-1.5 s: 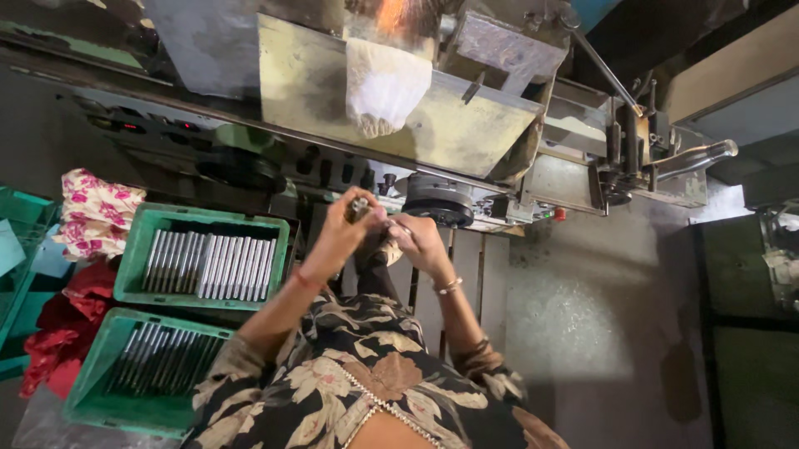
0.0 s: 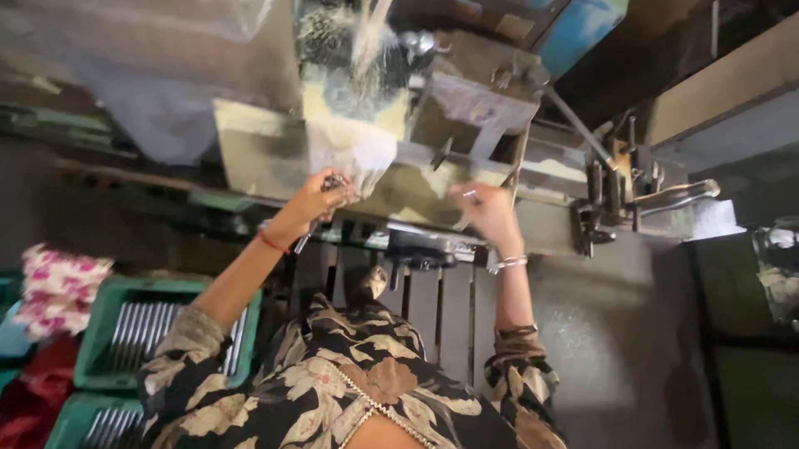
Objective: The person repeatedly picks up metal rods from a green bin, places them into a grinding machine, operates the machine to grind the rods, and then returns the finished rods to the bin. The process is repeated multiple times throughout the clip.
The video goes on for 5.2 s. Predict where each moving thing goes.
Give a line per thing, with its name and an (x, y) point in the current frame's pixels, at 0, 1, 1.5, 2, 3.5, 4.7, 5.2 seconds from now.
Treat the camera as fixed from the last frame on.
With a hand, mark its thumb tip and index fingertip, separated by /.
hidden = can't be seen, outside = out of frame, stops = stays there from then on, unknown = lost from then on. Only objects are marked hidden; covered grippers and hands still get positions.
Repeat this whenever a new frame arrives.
steel rod: hidden hidden (355, 39) (352, 51) (331, 37) (221, 231) (186, 273)
steel rod: (315, 222) (360, 89) (360, 80) (361, 77) (344, 36) (354, 16) hidden
ring-shaped metal clamp with screw: (333, 183) hidden hidden hidden (318, 27) (326, 6) hidden
ring-shaped metal clamp with screw: hidden hidden (322, 26) (326, 33) (305, 30) (222, 228) (185, 272)
long metal tailstock lever: (582, 130) (565, 134) (562, 127) (558, 122) (554, 116) (570, 123) (570, 123)
small metal key wrench: (469, 195) hidden hidden hidden hidden hidden (267, 249)
left hand: (351, 189)/(348, 186) (351, 33)/(339, 38) (351, 32)/(345, 28) (355, 24)/(347, 26) (338, 9)/(313, 12) (243, 222)/(223, 229) (202, 247)/(199, 276)
right hand: (457, 193)/(457, 195) (609, 159)/(601, 176) (610, 152)/(602, 170) (603, 150)/(597, 167) (590, 154)/(588, 168) (358, 231)/(352, 235) (235, 242)/(234, 259)

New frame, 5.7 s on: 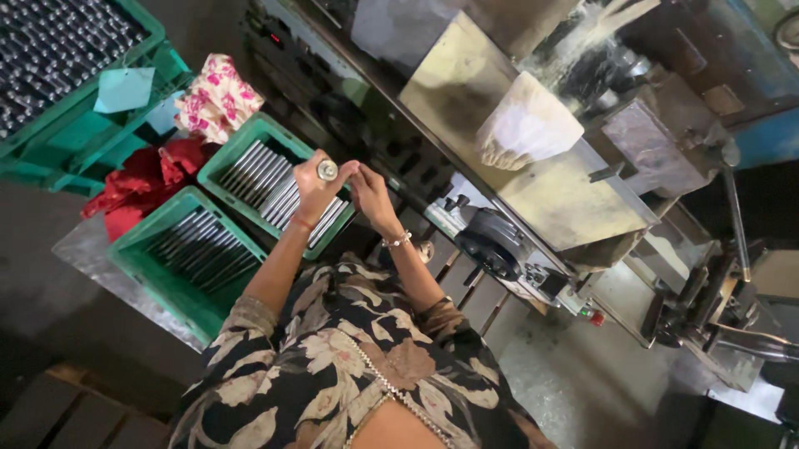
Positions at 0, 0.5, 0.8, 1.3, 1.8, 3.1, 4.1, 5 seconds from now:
steel rod: (327, 170) (306, 163) (284, 147) (287, 190) hidden hidden hidden hidden
steel rod: hidden hidden hidden hidden (230, 274) (346, 200) (406, 220) (421, 236)
ring-shaped metal clamp with screw: (327, 170) (307, 163) (284, 148) (349, 125) hidden (374, 200) (408, 216) (422, 235)
small metal key wrench: hidden hidden hidden (393, 139) hidden hidden hidden (448, 262)
left hand: (353, 160)/(332, 172) (334, 150)/(310, 164) (306, 123)/(299, 152) (304, 170)/(297, 167) (228, 257)/(225, 252) (350, 214)/(348, 188) (423, 234)/(418, 216) (444, 252)/(436, 241)
right hand: (352, 164)/(344, 175) (350, 148)/(335, 153) (321, 143)/(319, 137) (386, 139)/(383, 132) (449, 223)/(445, 219) (403, 211)/(398, 205) (449, 225)/(433, 242) (436, 267)/(452, 261)

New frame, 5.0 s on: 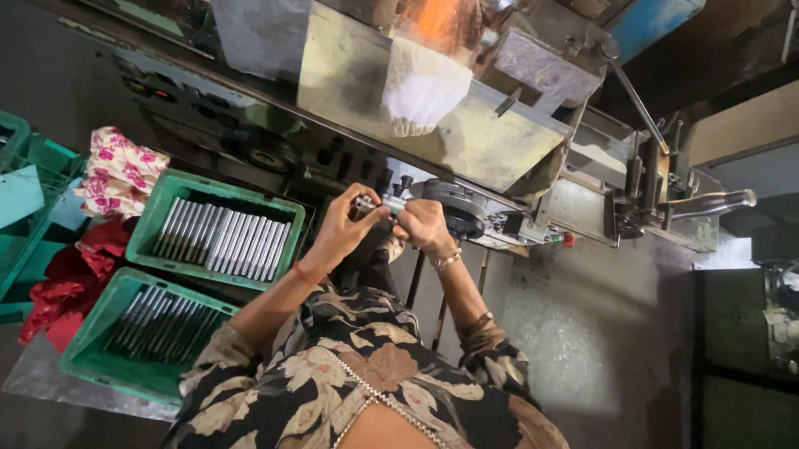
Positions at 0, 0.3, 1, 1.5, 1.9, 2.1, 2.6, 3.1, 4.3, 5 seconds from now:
steel rod: (362, 205) (363, 198) (366, 201) (328, 235) (376, 142) (420, 68) (459, 16) (455, 24) outside outside
ring-shaped metal clamp with screw: (363, 203) (364, 196) (367, 201) (349, 194) (374, 132) (439, 36) hidden hidden outside outside
long metal tailstock lever: (638, 106) (638, 106) (638, 106) (638, 106) (638, 106) (633, 84) (627, 103) (625, 108) (631, 105) (633, 103)
left hand: (388, 210)/(378, 204) (384, 207)/(377, 205) (386, 206)/(379, 208) (363, 195)/(357, 198) (390, 146)/(382, 138) (445, 48)/(443, 48) outside outside outside outside
right hand: (388, 228)/(401, 218) (388, 238)/(393, 236) (391, 232)/(403, 252) (402, 213)/(428, 221) (553, 135)/(555, 140) (653, 104)/(654, 110) (666, 119)/(657, 134) (669, 125)/(658, 145) (675, 121)/(664, 135) (676, 122)/(664, 138)

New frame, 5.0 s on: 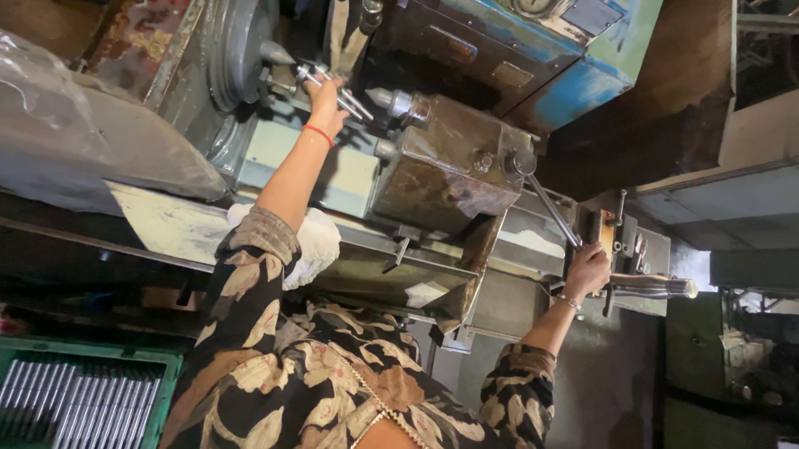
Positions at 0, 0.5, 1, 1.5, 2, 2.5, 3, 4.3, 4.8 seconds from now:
steel rod: (335, 97) (320, 87) (323, 85) (320, 65) (176, 251) (71, 362) (38, 443) (40, 426) hidden
steel rod: (347, 95) (334, 81) (334, 78) (335, 78) (335, 78) (335, 78) hidden hidden hidden
ring-shaped metal clamp with screw: (305, 72) (286, 73) (286, 72) (278, 30) (177, 245) (70, 361) (36, 442) (51, 381) (182, 384)
ring-shaped metal clamp with screw: (320, 70) (303, 65) (302, 65) (298, 66) (293, 68) (293, 68) hidden hidden hidden
long metal tailstock lever: (554, 210) (553, 210) (552, 219) (560, 226) stops
left hand: (342, 71)/(324, 63) (327, 56)/(302, 50) (327, 52)/(301, 46) (314, 26)/(303, 34) (208, 239)/(201, 261) (94, 337)/(98, 351) (60, 409)/(56, 433) (42, 419)/(34, 406) outside
right hand: (601, 236)/(590, 247) (597, 237)/(589, 249) (590, 256)/(579, 263) (507, 330)/(502, 339) (453, 340)/(446, 337) (179, 344)/(178, 353) (83, 393)/(100, 408) (97, 388)/(98, 375) (274, 378)/(276, 368)

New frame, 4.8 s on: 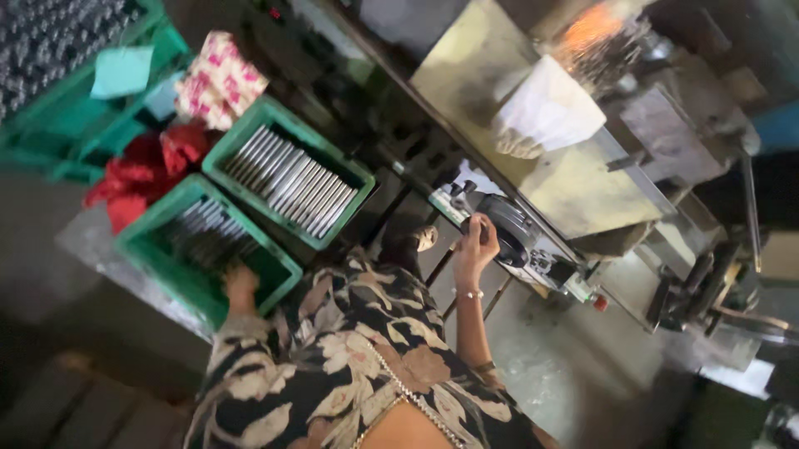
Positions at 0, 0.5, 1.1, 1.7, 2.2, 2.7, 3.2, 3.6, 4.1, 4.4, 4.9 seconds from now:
steel rod: hidden hidden (297, 216) (447, 204) (439, 199) (453, 220) (468, 226) (469, 230) (439, 246) (385, 231) (383, 155)
ring-shaped metal clamp with screw: (431, 182) (456, 228) (430, 215) (450, 204) (437, 197) (453, 218) (467, 223) (471, 230) (455, 232) (404, 191) (390, 116)
small metal key wrench: hidden hidden hidden hidden hidden hidden (485, 261) (490, 276) (474, 271) (474, 260) (579, 237)
left hand: (256, 267)/(231, 240) (270, 272)/(264, 262) (307, 198)/(306, 200) (457, 213)/(455, 195) (459, 212)/(449, 204) (476, 237)/(468, 227) (486, 246)/(481, 236) (486, 245)/(479, 241) (469, 243)/(465, 239) (406, 187)/(392, 194) (385, 106)/(373, 125)
right hand: (476, 220)/(473, 217) (471, 245)/(471, 241) (446, 229)/(445, 225) (479, 229)/(472, 220) (469, 224)/(460, 227) (472, 245)/(475, 244) (473, 267)/(467, 266) (477, 284)/(471, 286) (456, 276)/(461, 281) (460, 248)/(470, 264) (572, 219)/(572, 231)

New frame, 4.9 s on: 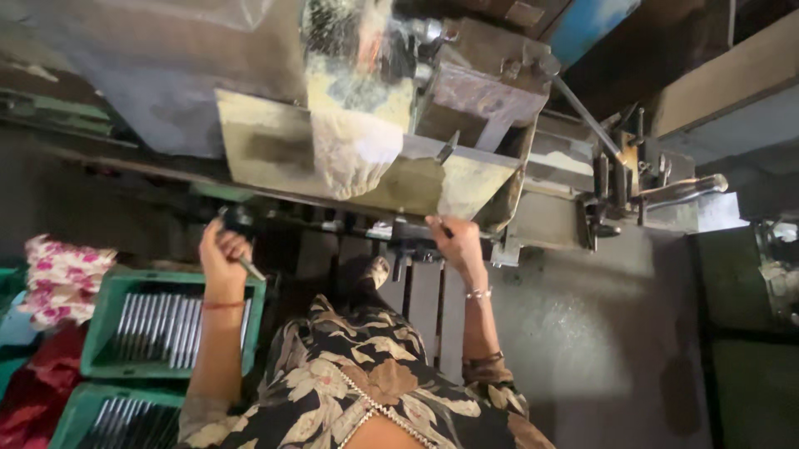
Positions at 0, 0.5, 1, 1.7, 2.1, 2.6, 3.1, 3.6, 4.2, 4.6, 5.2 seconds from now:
steel rod: hidden hidden hidden hidden (373, 12) (385, 21) (381, 16) (364, 12) outside (352, 68) (217, 244)
steel rod: (242, 254) (388, 65) (386, 57) (383, 61) (383, 54) (397, 30) (391, 20) (375, 13) stops
ring-shaped metal clamp with screw: (226, 218) hidden hidden hidden hidden outside outside (350, 0) stops
ring-shaped metal clamp with screw: hidden hidden hidden hidden (347, 3) outside outside (335, 4) outside (346, 43) (217, 241)
long metal tailstock lever: (589, 121) (581, 100) (578, 112) (578, 111) (576, 113) (579, 107) (580, 106) (580, 107) (589, 114) stops
small metal key wrench: (446, 229) hidden hidden hidden hidden hidden hidden hidden hidden hidden (456, 130)
left hand: (215, 214)/(215, 236) (385, 8)/(378, 14) outside/(370, 6) (376, 3)/(367, 6) (380, 6)/outside outside outside outside outside (367, 50)/(361, 69) (232, 227)/(219, 240)
right hand: (429, 219)/(438, 227) (617, 104)/(618, 110) (620, 123)/(615, 144) (625, 125)/(619, 146) (620, 128)/(613, 152) (627, 120)/(622, 140) (625, 121)/(619, 139) (618, 126)/(614, 145) (565, 221)/(564, 228) (520, 243)/(512, 249) (438, 124)/(456, 139)

